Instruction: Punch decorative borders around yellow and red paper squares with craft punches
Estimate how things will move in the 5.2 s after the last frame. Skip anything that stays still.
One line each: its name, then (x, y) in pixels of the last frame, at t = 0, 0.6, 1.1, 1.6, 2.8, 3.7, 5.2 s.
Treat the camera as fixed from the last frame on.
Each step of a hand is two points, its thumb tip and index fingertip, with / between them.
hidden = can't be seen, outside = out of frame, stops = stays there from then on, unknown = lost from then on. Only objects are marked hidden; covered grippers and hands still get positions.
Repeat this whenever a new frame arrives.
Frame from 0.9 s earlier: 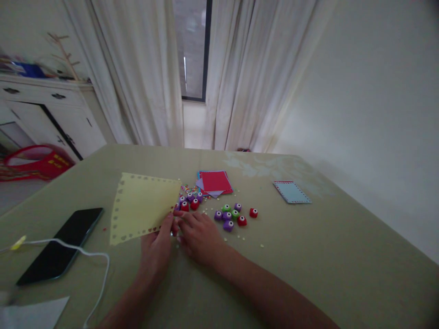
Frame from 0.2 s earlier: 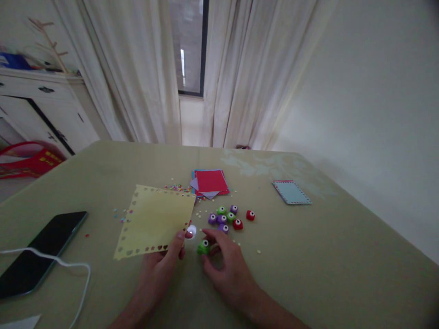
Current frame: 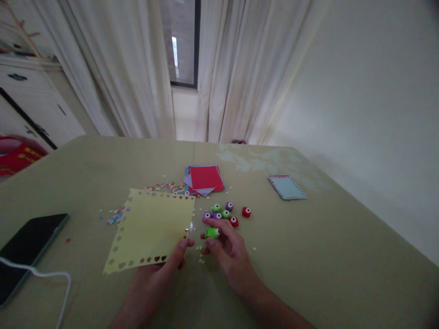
yellow paper square: (154, 228) (162, 235) (165, 233) (166, 240) hidden (175, 234) hidden
green craft punch: (213, 234) (213, 235) (211, 232) (209, 233) (206, 242) stops
left hand: (185, 240)/(184, 252) (192, 243)/(191, 254) (190, 246)/(190, 260) (194, 253)/(190, 262) unknown
right hand: (207, 241)/(205, 222) (218, 225)/(207, 224) (209, 237)/(205, 224) (208, 241)/(205, 223) (200, 257)/(203, 237) (204, 248)/(200, 241) (202, 245)/(201, 247)

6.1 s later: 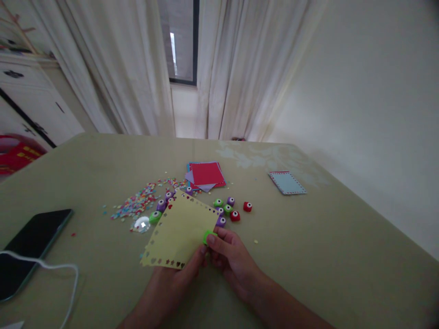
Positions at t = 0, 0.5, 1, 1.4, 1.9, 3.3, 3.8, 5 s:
yellow paper square: hidden (181, 232) (179, 234) (166, 232) (146, 231) (143, 216) (141, 226) hidden
green craft punch: (209, 239) (210, 239) (209, 240) (210, 236) (206, 243) (213, 230) hidden hidden
right hand: (205, 237)/(202, 238) (205, 240)/(202, 240) (205, 241)/(203, 243) (205, 242)/(205, 229) (206, 253)/(196, 239) (200, 248)/(191, 238) (200, 240)/(204, 232) (204, 241)/(203, 226)

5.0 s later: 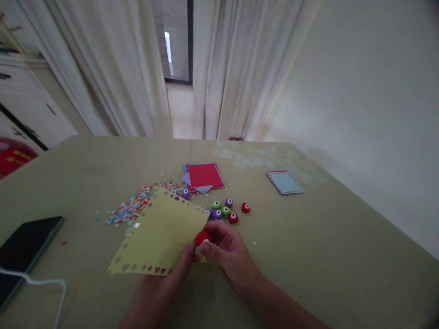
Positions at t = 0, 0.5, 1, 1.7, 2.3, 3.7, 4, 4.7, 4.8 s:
yellow paper square: hidden (170, 233) (171, 233) (174, 231) (176, 233) (98, 250) (85, 260) (125, 247) (125, 242)
red craft punch: (202, 239) (205, 238) (206, 238) (206, 239) (206, 239) hidden hidden (206, 228) (206, 228)
red craft punch: hidden hidden hidden hidden hidden (166, 209) (166, 209) (188, 248) (191, 255)
right hand: (200, 246)/(200, 230) (203, 242)/(198, 231) (202, 242)/(199, 235) (201, 242)/(199, 236) (199, 243)/(201, 238) (198, 247)/(193, 246) (193, 235)/(183, 225) (193, 263)/(180, 258) (195, 266)/(181, 249)

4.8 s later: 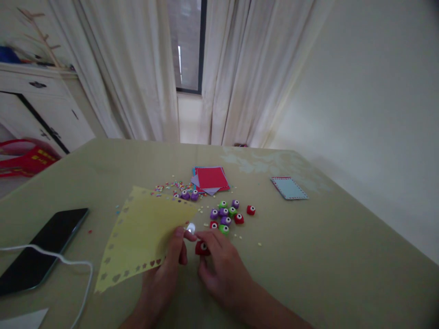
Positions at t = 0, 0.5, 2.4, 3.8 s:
yellow paper square: (145, 232) (163, 230) (183, 232) (186, 229)
red craft punch: (202, 248) (216, 227) (218, 230) (217, 232)
left hand: (182, 228)/(186, 249) (191, 234)/(192, 256) (200, 240)/(196, 263) (202, 241)/(201, 262)
right hand: (204, 261)/(192, 243) (217, 228)/(211, 221) (211, 238)/(212, 235) (214, 231)/(210, 234)

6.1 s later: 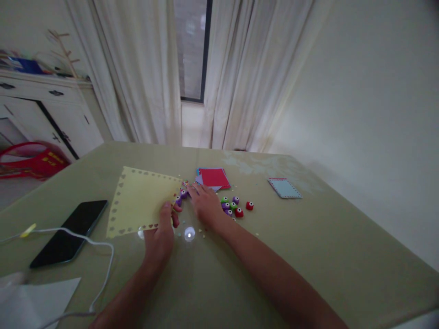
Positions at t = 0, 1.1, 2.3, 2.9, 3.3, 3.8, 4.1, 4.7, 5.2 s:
yellow paper square: (143, 200) (183, 217) (194, 219) (195, 219) (195, 218) (196, 222) (189, 213) (177, 209) (200, 212)
purple craft punch: (185, 194) (225, 215) (227, 213) (226, 214) (226, 214) (227, 216) (225, 217) (214, 235) (214, 233)
left hand: (169, 201)/(178, 213) (201, 223)/(202, 245) (207, 230)/(209, 249) (209, 230)/(212, 250) (210, 229)/(211, 250) (210, 230)/(211, 252) (206, 223)/(207, 247) (200, 216)/(200, 243) (212, 227)/(210, 255)
right hand: (194, 200)/(188, 190) (224, 213)/(220, 210) (223, 217)/(221, 211) (224, 215)/(222, 213) (224, 215)/(221, 214) (224, 217)/(223, 216) (221, 221)/(221, 213) (216, 244)/(205, 233) (230, 210)/(229, 213)

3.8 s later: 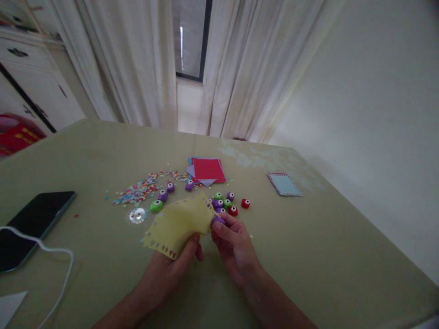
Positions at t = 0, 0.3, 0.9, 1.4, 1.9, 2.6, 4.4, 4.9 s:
yellow paper square: (180, 224) (171, 213) (156, 210) (185, 213) (200, 192) (210, 200) (287, 179) (283, 184)
purple craft punch: (217, 222) (214, 222) (202, 238) (202, 235) stops
left hand: (196, 234)/(196, 259) (191, 226)/(191, 254) (184, 220)/(183, 251) (199, 232)/(195, 261) (190, 215)/(187, 226) (196, 220)/(194, 229) (207, 247)/(203, 240) (209, 262)/(214, 262)
right hand: (213, 223)/(212, 219) (209, 228)/(211, 214) (204, 248)/(191, 235) (222, 213)/(220, 215) (226, 210)/(225, 211) (231, 205)/(231, 208) (302, 179)/(305, 177) (295, 182)/(299, 180)

